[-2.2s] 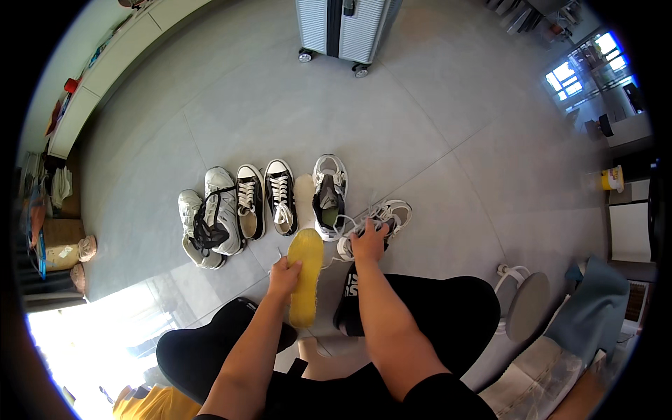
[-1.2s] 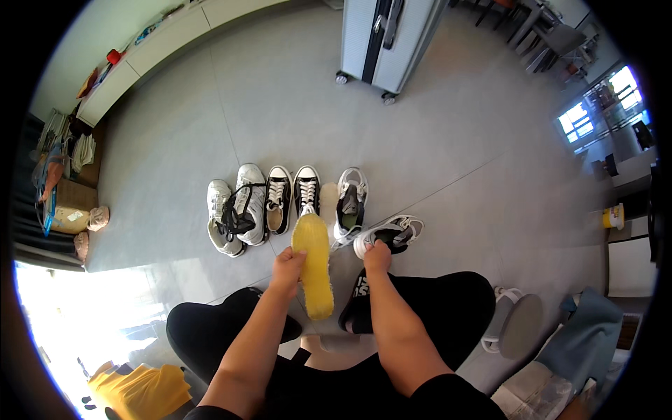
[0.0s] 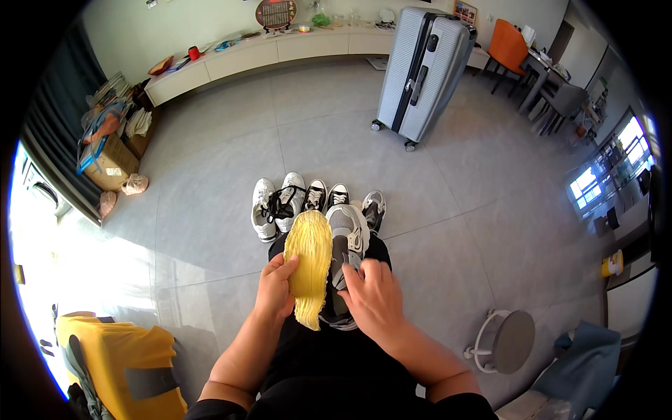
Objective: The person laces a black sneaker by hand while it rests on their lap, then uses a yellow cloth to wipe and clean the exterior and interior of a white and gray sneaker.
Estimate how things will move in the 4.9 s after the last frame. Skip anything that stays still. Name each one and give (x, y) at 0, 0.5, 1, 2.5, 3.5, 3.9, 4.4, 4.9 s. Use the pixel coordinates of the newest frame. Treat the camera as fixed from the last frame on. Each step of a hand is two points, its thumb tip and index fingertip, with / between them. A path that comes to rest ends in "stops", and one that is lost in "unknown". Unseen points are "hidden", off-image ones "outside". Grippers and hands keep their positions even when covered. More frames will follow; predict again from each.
yellow insole: (309, 268) (322, 290) (300, 275) (352, 277) (343, 320) (341, 301) (341, 305) (340, 288)
white and gray sneaker: (345, 257) (344, 283) (346, 266) (336, 275) (334, 269) (337, 276) (336, 284) (335, 278)
left hand: (294, 255)/(304, 250) (310, 272)/(321, 269) (284, 255)/(296, 247) (321, 262)/(326, 226) (322, 281)/(328, 252) (321, 285)/(333, 265) (325, 293)/(332, 275) (319, 286)/(328, 268)
right hand: (347, 288)/(350, 272) (334, 209)/(341, 201) (334, 189)/(347, 193) (354, 296)/(348, 287) (335, 287)/(338, 280) (350, 302)/(351, 300) (346, 348)/(355, 338) (335, 336)/(352, 328)

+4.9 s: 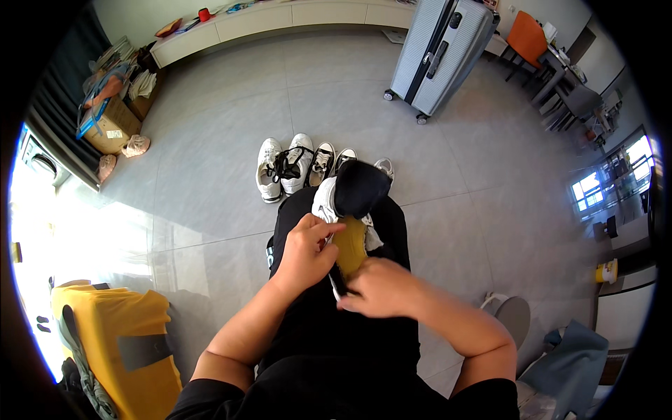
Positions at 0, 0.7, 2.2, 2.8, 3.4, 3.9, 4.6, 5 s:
yellow insole: (350, 250) (356, 265) (357, 262) (355, 260) (359, 266) (361, 271) (361, 267) (359, 261)
left hand: (329, 246)/(340, 227) (332, 247)/(343, 226) (331, 253)/(343, 235) (334, 259)/(346, 242) (338, 261)/(347, 245) (336, 258)/(347, 241) (342, 257)/(350, 239) (343, 257)/(350, 240)
right hand: (343, 301)/(359, 294) (363, 253)/(358, 238) (388, 287)/(391, 288) (386, 288)/(388, 289) (389, 292)/(388, 288) (370, 261)/(366, 252) (370, 266)/(365, 258) (381, 281)/(377, 278)

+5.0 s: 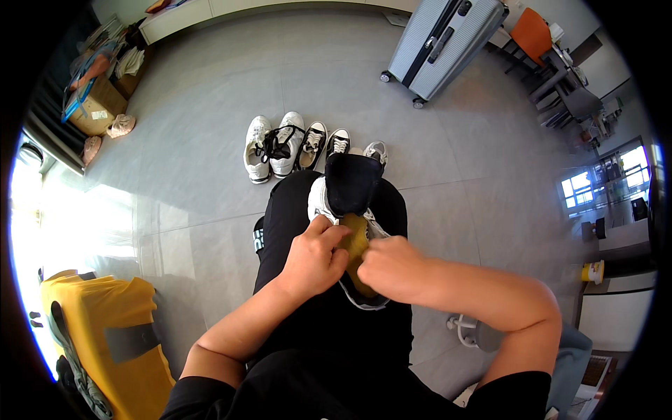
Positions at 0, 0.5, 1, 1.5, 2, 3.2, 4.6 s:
yellow insole: (355, 252) (352, 241) (356, 265) (351, 258) (352, 249) (367, 262) (363, 261)
left hand: (339, 248)/(347, 231) (335, 250)/(346, 230) (341, 249)/(350, 227) (335, 251)/(343, 227) (336, 256)/(344, 232) (350, 261)/(346, 246) (349, 246)/(349, 240)
right hand: (377, 274)/(373, 271) (361, 283)/(360, 278) (364, 247)/(365, 239) (349, 248)/(346, 238) (362, 263)/(358, 262) (383, 277)/(394, 275) (391, 276)/(379, 276)

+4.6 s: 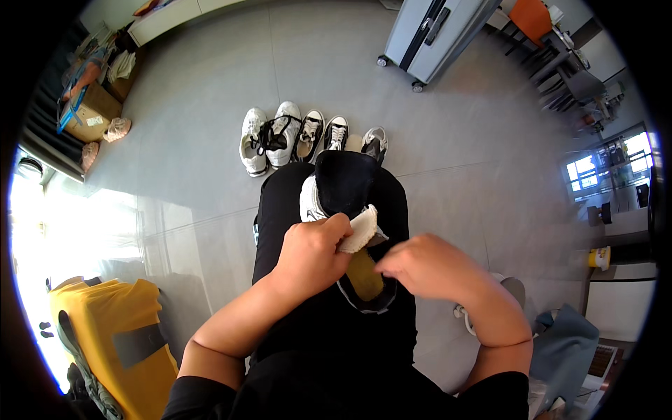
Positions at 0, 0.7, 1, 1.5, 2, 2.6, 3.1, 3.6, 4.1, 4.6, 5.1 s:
yellow insole: (361, 257) (376, 245) (363, 240) (364, 241) (358, 247) (360, 262) (354, 255) (343, 260) (341, 265) (341, 266) (344, 260)
white and gray sneaker: (349, 241) (352, 225) (354, 232) (351, 244) (357, 258) (351, 260) (338, 252) (334, 253) (340, 259) (345, 265) (337, 261)
left hand: (345, 242)/(345, 236) (369, 249)/(357, 247) (353, 240)/(342, 240) (352, 239)/(339, 240) (351, 245)/(340, 243) (346, 261)/(335, 259) (348, 270)/(330, 270) (356, 309)/(316, 278) (344, 241)/(312, 197) (337, 252)/(337, 252) (296, 211)/(314, 203)
right hand: (392, 273)/(379, 273) (389, 306)/(390, 306) (376, 299)/(379, 296) (384, 291)/(386, 289) (403, 295)/(399, 296) (392, 303)/(390, 300) (361, 284)/(349, 264) (349, 293)/(336, 269) (354, 290)/(346, 269) (347, 288)/(345, 274) (352, 282)/(342, 268)

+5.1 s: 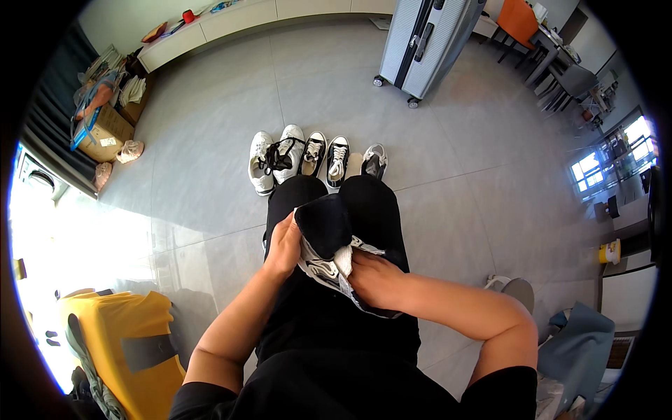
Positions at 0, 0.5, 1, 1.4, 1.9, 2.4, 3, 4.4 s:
yellow insole: (343, 259) (345, 260) hidden hidden hidden hidden (353, 226) (369, 257)
white and gray sneaker: (336, 259) (337, 263) (345, 264) (345, 265) (344, 271) (345, 250) (341, 215) (356, 251)
left hand: (298, 214)/(314, 209) (309, 213)/(324, 219) (319, 208)/(334, 209) (318, 212)/(336, 213) (310, 214)/(333, 225) (311, 175)/(343, 185) (302, 180)/(339, 142) (331, 212)/(354, 206)
right hand: (352, 280)/(341, 267) (353, 282)/(338, 268) (357, 287)/(338, 271) (362, 285)/(348, 274) (365, 292)/(351, 284) (361, 272)/(347, 260) (382, 257)/(364, 247) (377, 307)/(371, 310)

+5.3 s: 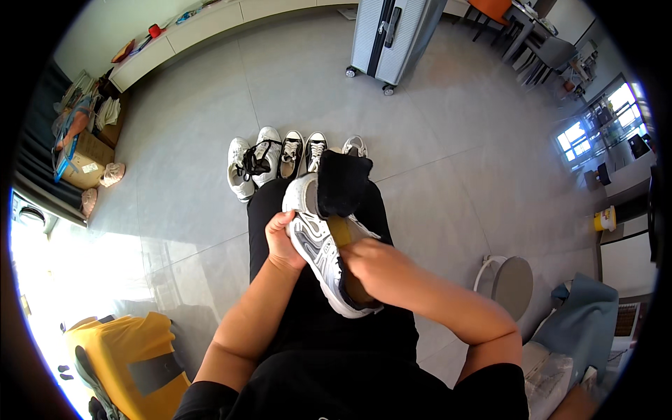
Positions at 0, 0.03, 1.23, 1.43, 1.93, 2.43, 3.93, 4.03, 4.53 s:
yellow insole: (342, 239) (345, 252) (321, 213) (317, 209) hidden hidden (301, 248) (301, 248) hidden
white and gray sneaker: (329, 244) (327, 241) (302, 219) (301, 217) (306, 219) (303, 218) (296, 240) stops
left hand: (287, 213)/(310, 197) (285, 212)/(308, 195) (258, 202)/(278, 181) (260, 201)/(279, 182) (267, 207)/(282, 179) (266, 206)/(281, 176) (278, 259)/(272, 202) (282, 259)/(277, 202) (283, 256)/(279, 205)
right hand: (353, 267)/(340, 256) (356, 266)/(343, 253) (327, 232)/(329, 216) (323, 234)/(322, 220) (338, 225)/(337, 218) (326, 237)/(324, 223) (296, 262)/(303, 246) (297, 259)/(304, 243) (297, 248)/(302, 238)

